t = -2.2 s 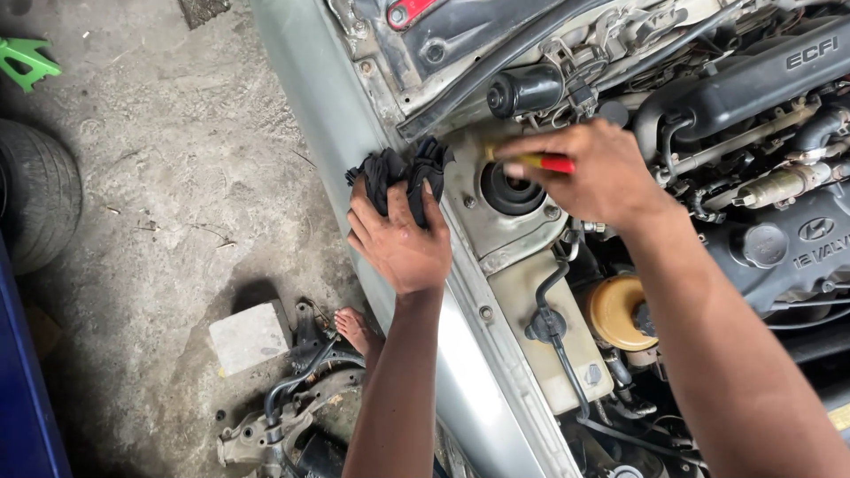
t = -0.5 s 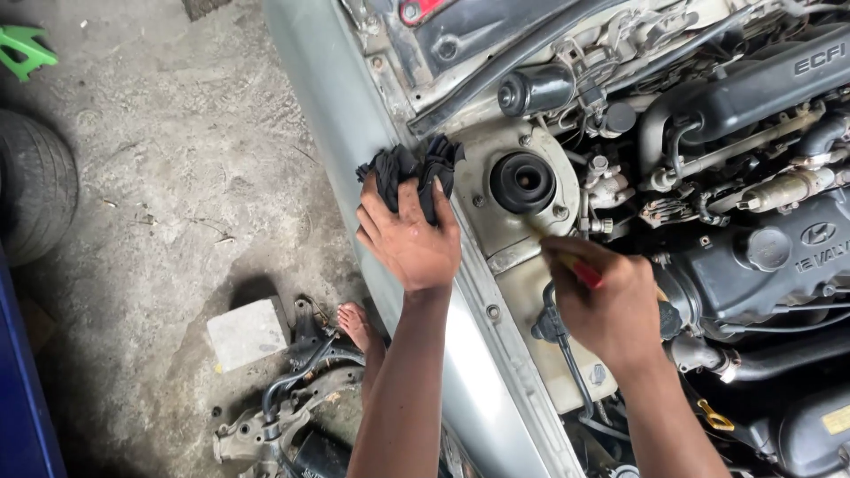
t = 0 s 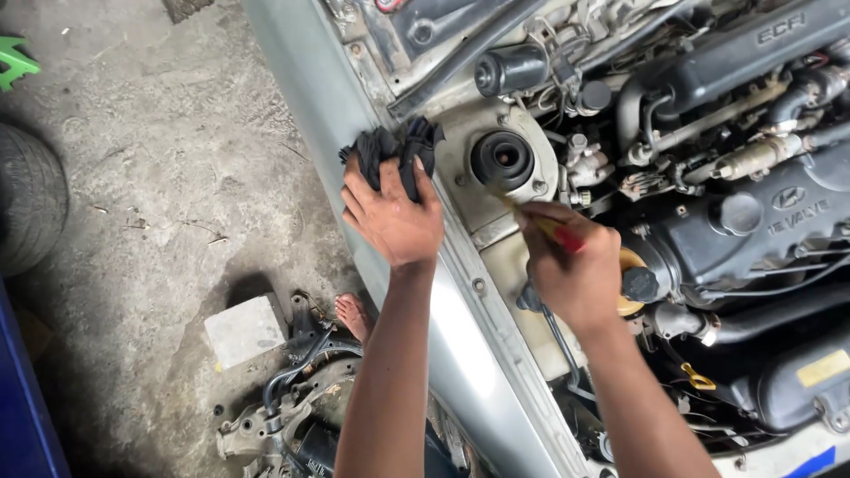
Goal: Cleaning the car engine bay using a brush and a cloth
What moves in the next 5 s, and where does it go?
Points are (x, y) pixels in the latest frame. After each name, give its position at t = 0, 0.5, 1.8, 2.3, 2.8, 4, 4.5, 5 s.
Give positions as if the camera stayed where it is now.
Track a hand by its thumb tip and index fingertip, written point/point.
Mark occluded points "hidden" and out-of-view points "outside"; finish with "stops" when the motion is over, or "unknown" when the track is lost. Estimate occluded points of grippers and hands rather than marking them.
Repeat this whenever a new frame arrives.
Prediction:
yellow paintbrush with red tip: (537, 219) (500, 217) (531, 154) (539, 140) (549, 159) (503, 229) (557, 248) (514, 232)
dark navy cloth: (393, 154) (394, 155) (386, 153) (386, 149) (388, 150) (388, 151) (383, 151) (438, 144)
left hand: (410, 158)/(396, 165) (411, 162)/(397, 168) (408, 163)/(394, 170) (406, 162)/(392, 169) (408, 162)/(394, 168) (406, 164)/(392, 168) (404, 161)/(390, 168) (445, 164)/(445, 155)
right hand: (521, 228)/(513, 218) (493, 228)/(476, 207) (512, 169)/(499, 153) (528, 152)/(519, 142) (536, 170)/(521, 156) (492, 248)/(462, 235) (522, 256)/(502, 239) (493, 258)/(494, 242)

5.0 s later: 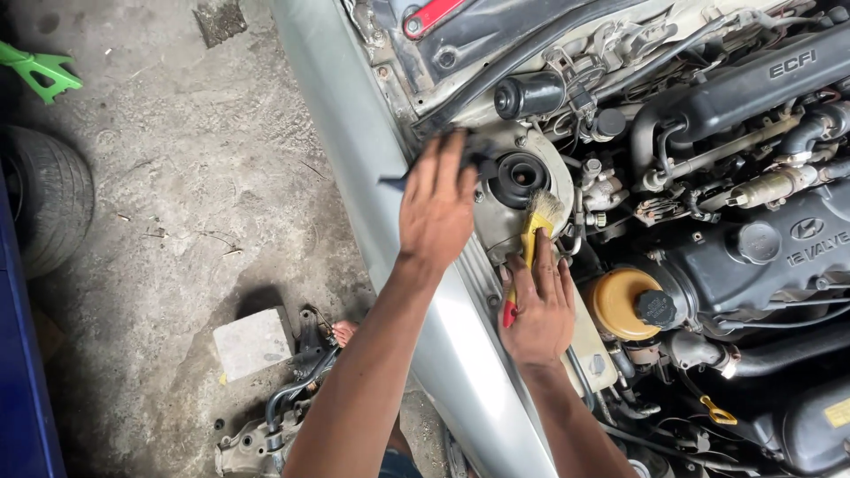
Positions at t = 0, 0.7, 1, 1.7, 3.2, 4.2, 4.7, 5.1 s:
yellow paintbrush with red tip: (530, 248) (531, 245) (533, 241) (531, 245) (532, 245) (534, 242) (537, 253) (563, 250)
dark navy cloth: (458, 162) (459, 128) (459, 120) (476, 120) (498, 141) (528, 116) (531, 142) (533, 164)
left hand: (464, 181)/(465, 172) (478, 146)/(508, 125) (462, 150)/(473, 139) (457, 145)/(453, 131) (485, 162)/(507, 135) (551, 136)/(557, 122) (569, 180)/(572, 183) (560, 170)/(567, 174)
right hand: (509, 273)/(511, 258) (516, 273)/(513, 253) (517, 273)/(515, 251) (515, 268)/(513, 254) (517, 272)/(515, 253) (521, 269)/(518, 248) (521, 263)/(520, 251) (526, 271)/(536, 250)

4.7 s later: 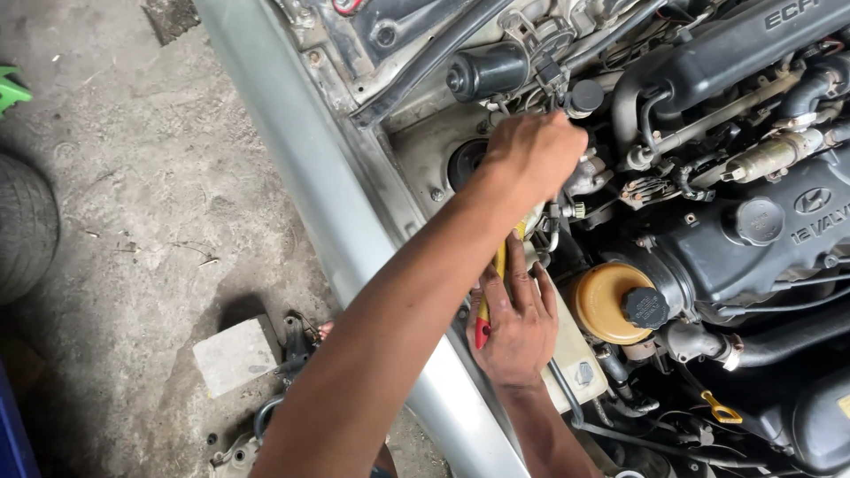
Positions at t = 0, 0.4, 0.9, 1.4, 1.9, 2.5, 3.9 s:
yellow paintbrush with red tip: (499, 266) (529, 262) (550, 264) (544, 272) (542, 267) (538, 272) (536, 271)
dark navy cloth: (486, 132) (490, 158) (496, 190) (490, 205) (416, 149) (484, 140) (502, 170)
left hand: (538, 171)/(543, 173) (526, 161)/(534, 165) (488, 247)/(508, 231) (472, 244)/(483, 233) (426, 199)/(427, 202) (476, 188)/(495, 159) (486, 215)/(505, 194)
right hand: (482, 280)/(480, 265) (487, 290)/(498, 263) (499, 291)/(519, 266) (499, 292)/(515, 270) (500, 290)/(513, 269) stops

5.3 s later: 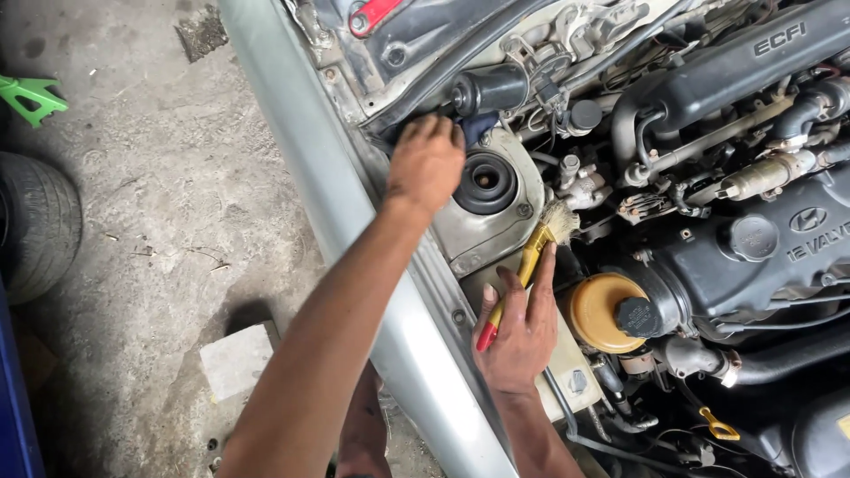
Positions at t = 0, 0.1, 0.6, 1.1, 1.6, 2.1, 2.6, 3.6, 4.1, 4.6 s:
yellow paintbrush with red tip: (527, 266) (527, 263) (525, 263) (524, 265) (525, 267) (514, 272) (368, 70) (388, 194) (451, 251) (457, 305)
dark navy cloth: (467, 130) (461, 134) (454, 132) (472, 142) (552, 192) (359, 139) (317, 182) stops
left hand: (447, 141)/(452, 135) (435, 149)/(452, 140) (422, 160)/(437, 150) (460, 173)/(462, 171) (524, 200)/(537, 202) (377, 178)/(382, 150) (324, 223)/(314, 195) (333, 234)/(316, 197) (330, 233)/(321, 197) (332, 230)/(325, 196)
right hand: (490, 288)/(501, 273) (490, 287)/(501, 271) (488, 285)/(497, 271) (491, 285)/(499, 271) (490, 289)/(498, 275) (480, 296)/(490, 277) (342, 83)/(338, 53) (374, 204)/(364, 197) (446, 268)/(430, 265) (438, 310)/(416, 298)

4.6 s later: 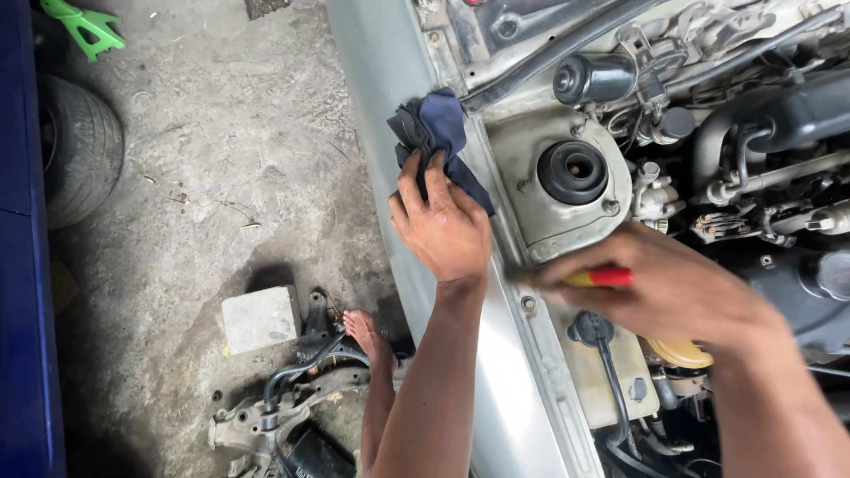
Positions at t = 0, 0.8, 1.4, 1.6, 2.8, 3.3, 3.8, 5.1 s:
yellow paintbrush with red tip: (574, 278) (604, 356) (619, 259) (618, 258) (627, 262) (627, 268) (629, 272) outside
dark navy cloth: (436, 139) (434, 141) (435, 31) (445, 78) (516, 264) (506, 243) (522, 292) (516, 324)
left hand: (437, 186)/(440, 149) (438, 187)/(439, 152) (451, 54)/(449, 32) (487, 103)/(478, 117) (549, 286)/(531, 260) (549, 276)/(531, 246) (546, 324)/(539, 287) (513, 352)/(535, 324)
right hand: (551, 280)/(526, 265) (580, 353)/(567, 339) (593, 275)/(599, 263) (592, 276)/(599, 263) (598, 275)/(603, 270) (600, 278)/(603, 273) (601, 286)/(606, 278) outside

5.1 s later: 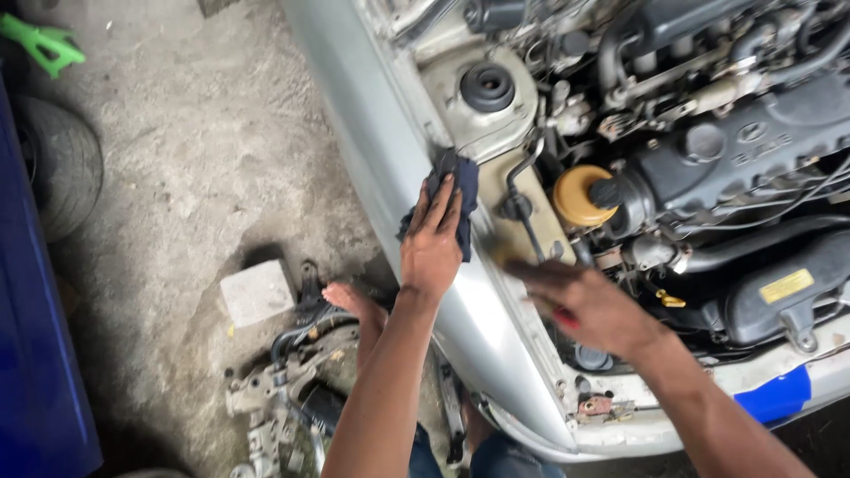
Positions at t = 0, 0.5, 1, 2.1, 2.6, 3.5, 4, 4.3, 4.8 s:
yellow paintbrush with red tip: (534, 285) (556, 333) (606, 344) (612, 276) (541, 154) (565, 134) (538, 161) (534, 153) (516, 178)
dark navy cloth: (449, 197) (452, 205) (484, 248) (450, 183) (443, 164) (440, 148) stops
left hand: (451, 220)/(461, 192) (453, 232)/(465, 201) (489, 278)/(494, 243) (468, 225)/(465, 182) (451, 192)/(450, 172) (444, 171)/(449, 153) stops
right hand: (525, 302)/(498, 271) (546, 336)/(512, 310) (588, 362)/(571, 320) (602, 282)/(589, 261) (519, 159)/(524, 154) (543, 127)/(545, 134) (522, 154)/(526, 154) (514, 152)/(517, 156) (502, 177)/(504, 168)

